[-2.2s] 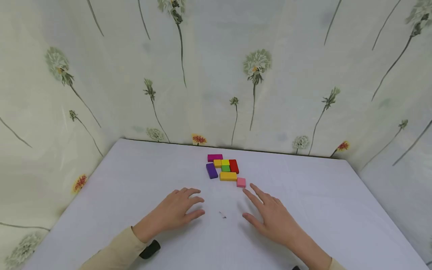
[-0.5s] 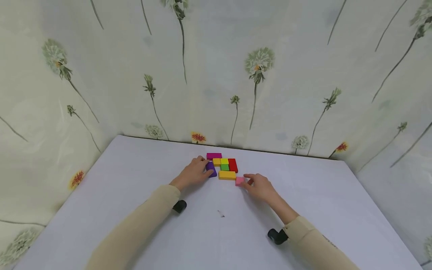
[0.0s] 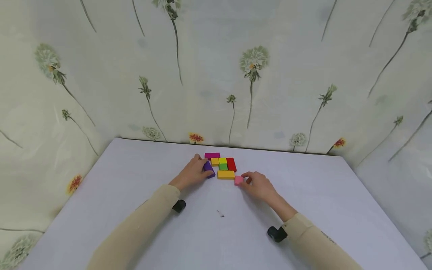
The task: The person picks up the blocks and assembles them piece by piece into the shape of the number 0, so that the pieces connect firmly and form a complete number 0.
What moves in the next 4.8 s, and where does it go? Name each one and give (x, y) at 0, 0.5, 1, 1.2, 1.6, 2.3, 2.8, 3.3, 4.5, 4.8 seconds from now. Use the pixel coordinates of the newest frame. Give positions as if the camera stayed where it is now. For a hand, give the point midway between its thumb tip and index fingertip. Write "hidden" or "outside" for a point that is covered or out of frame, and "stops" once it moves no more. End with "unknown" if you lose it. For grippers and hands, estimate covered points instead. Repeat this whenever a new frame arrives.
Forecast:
purple rectangular block: (209, 170) (210, 173) (212, 178) (214, 181) (216, 188) (217, 194) (217, 205) (217, 218) (215, 245) (214, 247)
left hand: (219, 165) (220, 166) (223, 171) (223, 174) (223, 181) (222, 188) (221, 198) (221, 210) (219, 235) (220, 238)

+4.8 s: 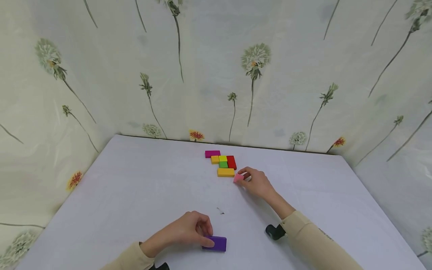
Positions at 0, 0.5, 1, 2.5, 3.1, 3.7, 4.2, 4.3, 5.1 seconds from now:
pink square block: (238, 178) (238, 178) (238, 178) (238, 178) (240, 181) (240, 190) (239, 195) (238, 196) (237, 207)
right hand: (245, 176) (245, 176) (245, 176) (245, 175) (246, 178) (246, 186) (245, 192) (245, 193) (244, 203)

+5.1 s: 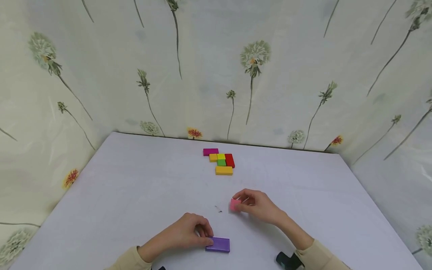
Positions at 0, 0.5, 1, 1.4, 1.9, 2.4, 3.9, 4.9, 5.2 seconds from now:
pink square block: (235, 205) (236, 211) (237, 216) (236, 222) (239, 223) (239, 228) (236, 235) stops
right hand: (242, 201) (243, 206) (244, 210) (243, 215) (245, 218) (246, 222) (241, 228) (233, 256) (233, 259)

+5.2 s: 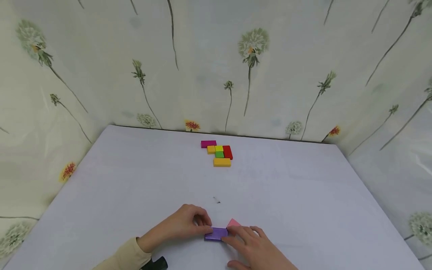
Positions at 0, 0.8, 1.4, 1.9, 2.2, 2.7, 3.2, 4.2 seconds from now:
left hand: (219, 225) (212, 178) (216, 166) (218, 156) (220, 153) stops

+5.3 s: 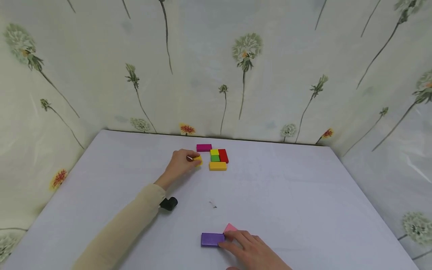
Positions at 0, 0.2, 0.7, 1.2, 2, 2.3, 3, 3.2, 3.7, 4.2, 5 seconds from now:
orange-yellow square block: (198, 160) (199, 163) (199, 170) (199, 175) (198, 184) (197, 196) (195, 209) (195, 212) (196, 215) (195, 214) (197, 222)
left hand: (209, 158) (210, 160) (210, 166) (210, 171) (209, 181) (207, 190) (206, 204) (206, 206) (208, 210) (206, 210) (206, 217)

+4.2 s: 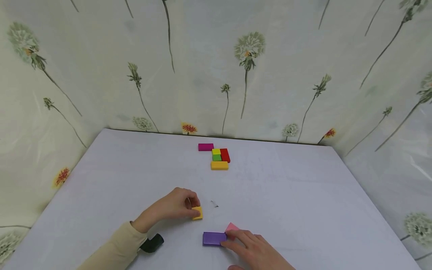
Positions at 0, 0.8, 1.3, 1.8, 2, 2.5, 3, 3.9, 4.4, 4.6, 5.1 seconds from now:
orange-yellow square block: (197, 213) (199, 221) (199, 225) stops
left hand: (208, 209) (208, 216) (208, 220) (209, 218) (208, 211) (215, 239) (212, 249) (212, 252) stops
right hand: (231, 252) (231, 252) (231, 252) (231, 252) (231, 252) (230, 251) (230, 251) (234, 234) (240, 224) (239, 229) (238, 230)

